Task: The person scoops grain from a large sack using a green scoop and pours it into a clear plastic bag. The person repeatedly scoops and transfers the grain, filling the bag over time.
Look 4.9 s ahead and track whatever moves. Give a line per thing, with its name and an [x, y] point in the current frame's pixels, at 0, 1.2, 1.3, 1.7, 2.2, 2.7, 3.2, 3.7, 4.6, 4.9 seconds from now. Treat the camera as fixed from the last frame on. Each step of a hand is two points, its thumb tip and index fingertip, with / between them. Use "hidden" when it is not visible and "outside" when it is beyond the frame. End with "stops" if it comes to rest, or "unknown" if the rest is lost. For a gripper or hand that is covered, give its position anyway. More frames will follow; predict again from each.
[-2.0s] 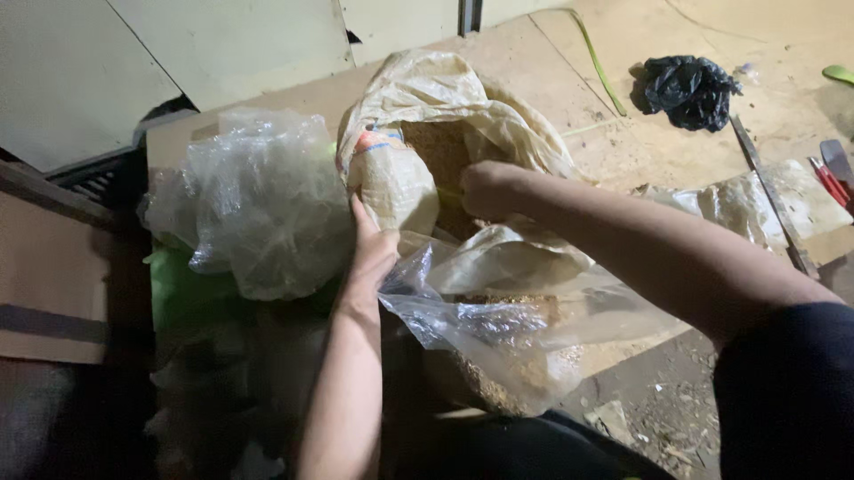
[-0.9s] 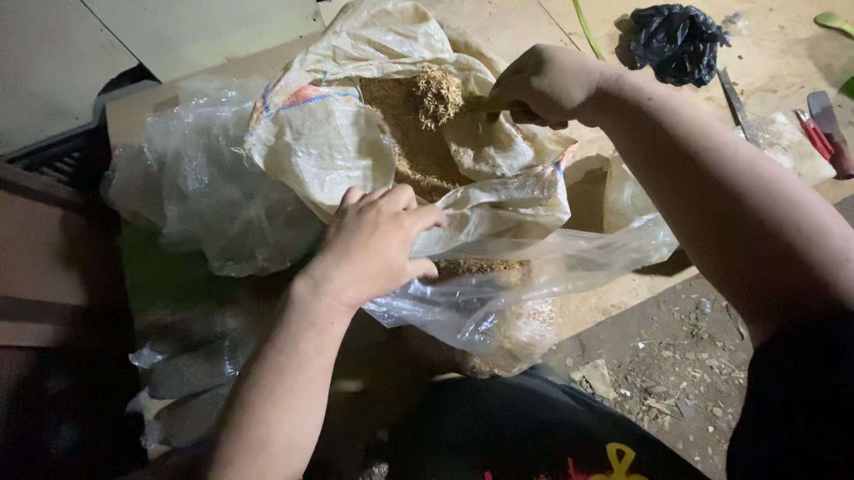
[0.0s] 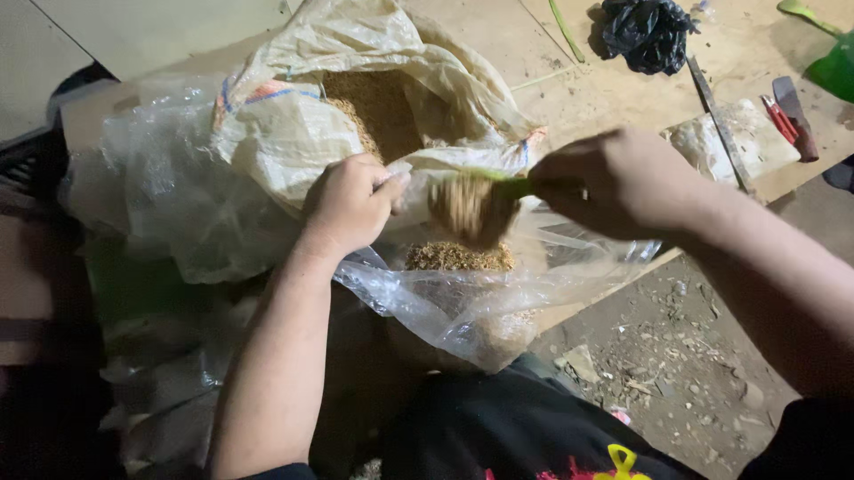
green plastic scoop: [483, 200] [629, 199] [608, 210] [571, 235] [565, 217] [584, 194] [547, 251] [512, 300] [497, 80] [411, 156]
clear plastic bag with grain: [467, 280] [456, 302] [456, 304] [464, 302] [478, 296] [481, 293] [474, 295] [460, 295] [481, 294] [481, 294]
large white woven grain sack: [380, 113] [387, 139] [387, 139] [387, 139] [387, 139] [387, 139] [387, 139] [387, 139] [387, 139] [390, 131]
left hand: [405, 178]/[392, 196] [400, 344]/[415, 340] [410, 345]/[430, 341] [426, 346]/[444, 342] [441, 329]/[423, 303] [403, 339]/[406, 331] [385, 360]/[379, 341] [406, 343]/[411, 329] [296, 254]/[260, 222] [355, 193]/[285, 171]
right hand: [534, 199]/[530, 192] [602, 242]/[606, 256] [593, 256]/[583, 255] [570, 274]/[555, 266] [554, 273]/[555, 230] [558, 241]/[563, 238] [560, 279]/[552, 263] [536, 321]/[525, 298] [564, 154]/[561, 133] [443, 140]/[442, 148]

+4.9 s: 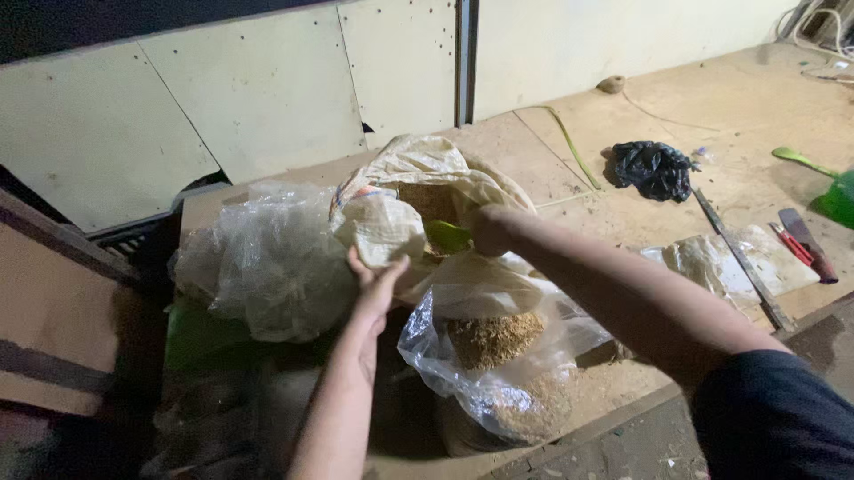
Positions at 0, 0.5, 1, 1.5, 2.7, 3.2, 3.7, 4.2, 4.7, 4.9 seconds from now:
green plastic scoop: [448, 237] [441, 217] [434, 199] [437, 231] [453, 193] [492, 238] [529, 211] [446, 206] [419, 184] [418, 207]
left hand: [404, 259]/[353, 241] [395, 274]/[358, 242] [397, 289]/[364, 251] [399, 274]/[367, 251] [446, 276]/[440, 274] [422, 254]/[422, 248] [432, 266]/[426, 263] [397, 256]/[333, 214] [397, 269]/[354, 246] [386, 259]/[363, 237]
right hand: [474, 226]/[473, 233] [489, 195]/[490, 199] [453, 215]/[457, 219] [459, 248]/[466, 252] [494, 193]/[480, 200] [532, 226]/[522, 236] [578, 213]/[572, 190] [468, 205]/[467, 206] [435, 203]/[437, 200] [442, 216]/[443, 213]

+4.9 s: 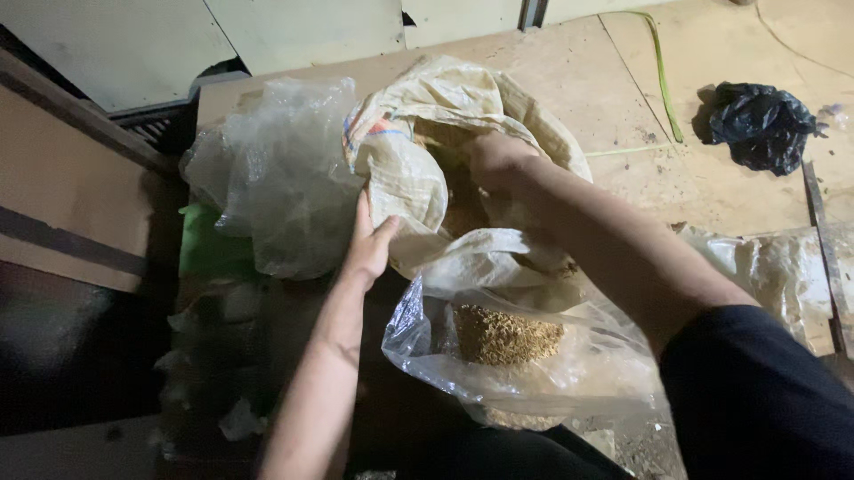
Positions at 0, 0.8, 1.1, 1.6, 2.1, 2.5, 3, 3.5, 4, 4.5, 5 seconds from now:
green plastic scoop: [447, 151] [463, 167] [463, 166] [502, 147] [531, 225] [542, 282] [743, 280] [709, 236] [717, 261] [730, 269] [582, 160]
clear plastic bag with grain: [510, 353] [510, 353] [510, 353] [510, 353] [507, 336] [519, 340] [541, 352] [534, 356] [575, 356] [587, 359] [573, 361]
large white woven grain sack: [464, 173] [452, 178] [452, 184] [454, 175] [439, 168] [438, 168] [440, 180] stops
left hand: [397, 216]/[375, 182] [368, 216]/[351, 173] [367, 213]/[344, 175] [450, 281]/[433, 234] [445, 231]/[442, 231] [451, 220]/[445, 221] [402, 292]/[378, 251] [386, 376]/[371, 325] [360, 385]/[363, 323] [394, 368]/[372, 314] [330, 370]/[322, 321]
right hand: [474, 167]/[477, 162] [499, 180]/[493, 169] [501, 170]/[492, 167] [558, 154]/[541, 150] [609, 220]/[579, 218] [608, 294]/[588, 271] [712, 295]/[709, 269] [689, 281]/[669, 275] [690, 303]/[674, 298] [687, 308]/[674, 299] [656, 199]/[650, 188]

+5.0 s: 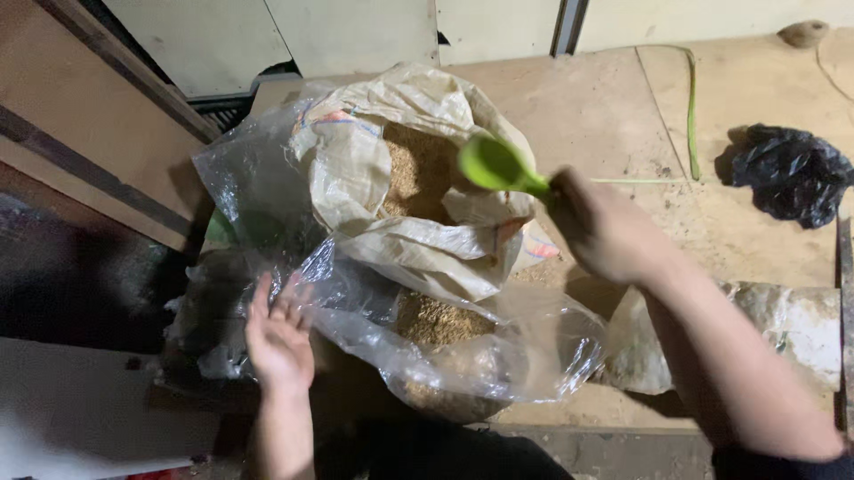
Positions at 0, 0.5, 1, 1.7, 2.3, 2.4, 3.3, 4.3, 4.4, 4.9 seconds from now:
green plastic scoop: [496, 165] [430, 189] [422, 177] [435, 174] [434, 142] [439, 152] [437, 257] [600, 253] [615, 245] [622, 223]
clear plastic bag with grain: [447, 344] [402, 333] [347, 302] [347, 302] [347, 302] [362, 307] [378, 319] [433, 351] stops
large white woven grain sack: [420, 180] [420, 180] [426, 187] [425, 180] [409, 162] [412, 169] [404, 160] [410, 179] stops
left hand: [249, 310]/[267, 276] [337, 233]/[369, 233] [362, 246]/[367, 227] [329, 226]/[328, 206] [377, 262]/[385, 238] [381, 233]/[379, 235] [373, 206]/[365, 221] [297, 322]/[295, 317] [283, 326]/[282, 319] [293, 350]/[265, 290]
right hand: [558, 210]/[562, 200] [432, 189]/[442, 193] [434, 180]/[443, 184] [466, 190]/[472, 196] [468, 153]/[472, 164] [479, 167]/[480, 173] [475, 293]/[483, 275] [591, 316]/[596, 299] [604, 306]/[611, 294] [613, 292]/[634, 296]

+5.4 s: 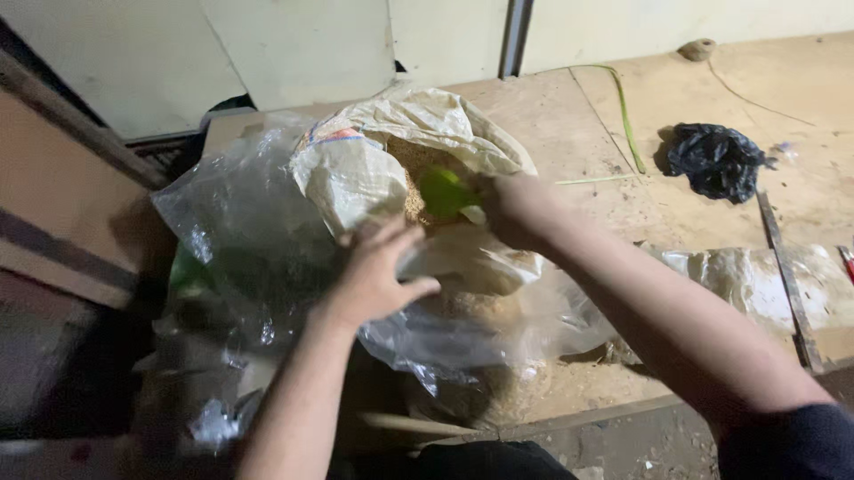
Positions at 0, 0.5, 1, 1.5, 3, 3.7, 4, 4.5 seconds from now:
green plastic scoop: [447, 192] [476, 187] [439, 216] [447, 225] [663, 263] [603, 184] [598, 192] [487, 192]
large white woven grain sack: [420, 187] [430, 189] [444, 198] [438, 200] [422, 192] stops
left hand: [435, 283]/[423, 233] [415, 260]/[407, 248] [412, 263]/[373, 215] [386, 250]/[354, 206] [340, 277]/[337, 267] [338, 296]/[330, 268] [343, 303]/[337, 277] [353, 254]/[310, 248]
right hand: [485, 195]/[469, 190] [498, 205]/[500, 194] [447, 224]/[450, 219] [460, 229]/[466, 229] [678, 306]/[689, 297] [614, 245]/[608, 239] [612, 246]/[608, 238] [534, 198]/[533, 198]

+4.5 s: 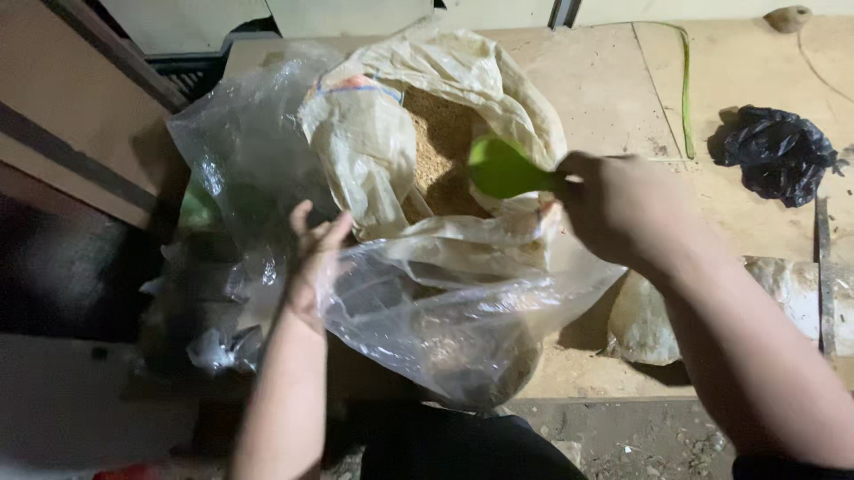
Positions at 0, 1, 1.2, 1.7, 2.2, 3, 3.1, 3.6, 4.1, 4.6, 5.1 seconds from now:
green plastic scoop: [507, 169] [452, 175] [449, 146] [472, 125] [469, 132] [484, 243] [506, 236] [553, 220] [574, 244] [464, 169] [496, 153]
large white woven grain sack: [434, 149] [442, 151] [430, 146] [430, 146] [430, 146] [438, 143] [436, 150] [434, 154] [434, 154] [434, 154] [446, 136]
left hand: [349, 218]/[307, 203] [375, 191]/[361, 163] [363, 203]/[332, 154] [398, 304]/[406, 279] [376, 272]/[387, 279] [405, 192]/[401, 202] [407, 191]/[402, 200] [362, 281]/[343, 272] [321, 251]/[316, 259] [356, 202]/[314, 173] [395, 222]/[371, 171]
right hand: [561, 185]/[561, 183] [467, 181]/[463, 174] [493, 156]/[486, 154] [520, 142]/[505, 143] [527, 153]/[506, 149] [555, 247]/[548, 229] [572, 248]/[571, 227] [588, 270]/[606, 259] [598, 269]/[611, 267] [514, 168]/[526, 171] [490, 166]/[515, 178]

